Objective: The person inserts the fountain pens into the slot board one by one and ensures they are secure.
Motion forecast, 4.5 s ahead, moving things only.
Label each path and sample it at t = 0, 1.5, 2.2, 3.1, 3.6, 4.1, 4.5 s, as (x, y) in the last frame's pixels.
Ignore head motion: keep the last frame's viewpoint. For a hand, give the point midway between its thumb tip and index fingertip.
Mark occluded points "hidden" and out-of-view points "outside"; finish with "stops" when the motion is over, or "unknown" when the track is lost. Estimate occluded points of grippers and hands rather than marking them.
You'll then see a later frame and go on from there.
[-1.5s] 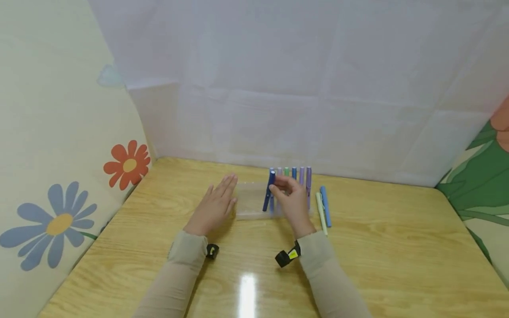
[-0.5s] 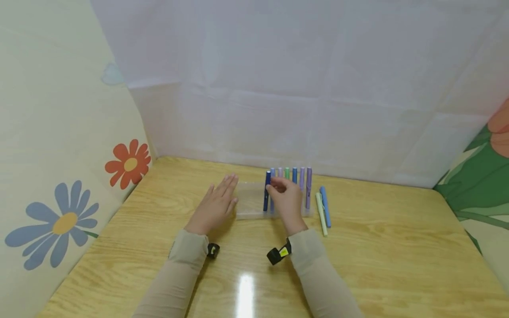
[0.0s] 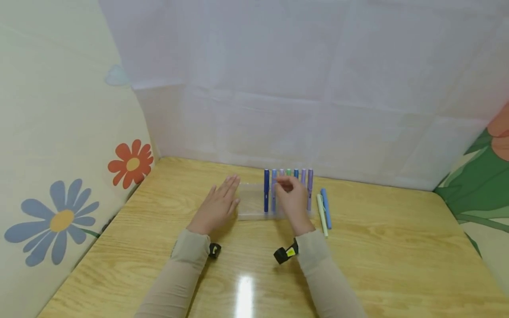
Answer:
sky blue fountain pen: (326, 208) (326, 208) (328, 209) (331, 210) (333, 206) (330, 200) (326, 195)
right hand: (259, 181) (312, 200) (310, 205) (311, 211) (314, 202) (313, 194) (310, 190)

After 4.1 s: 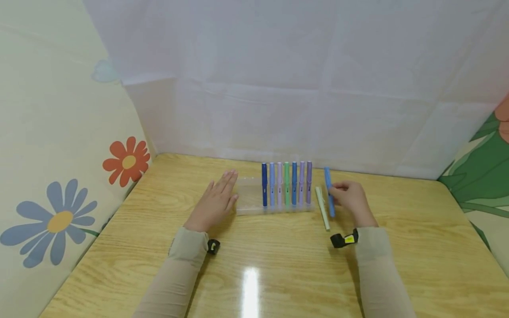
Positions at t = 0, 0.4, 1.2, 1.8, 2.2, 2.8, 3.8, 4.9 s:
sky blue fountain pen: (330, 193) (326, 188) (313, 184) (302, 186) (288, 184) (265, 183) (258, 185) (257, 185)
right hand: (313, 186) (310, 183) (297, 181) (285, 182) (272, 181) (249, 180) (243, 183) (246, 186)

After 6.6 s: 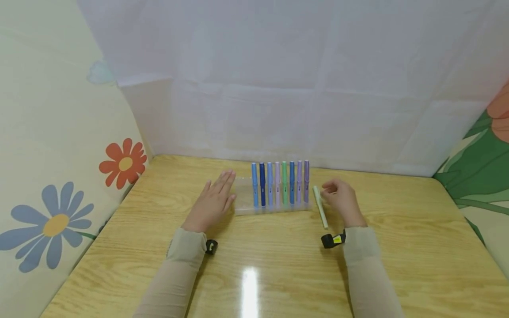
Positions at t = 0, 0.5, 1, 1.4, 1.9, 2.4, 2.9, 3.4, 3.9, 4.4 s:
pale green fountain pen: (321, 207) (321, 207) (319, 207) (322, 206) (324, 204) (326, 197) (326, 189) (324, 181) (314, 179) (302, 181)
right hand: (306, 189) (305, 197) (301, 199) (301, 201) (304, 196) (306, 190) (307, 184) (303, 176) (290, 176) (276, 178)

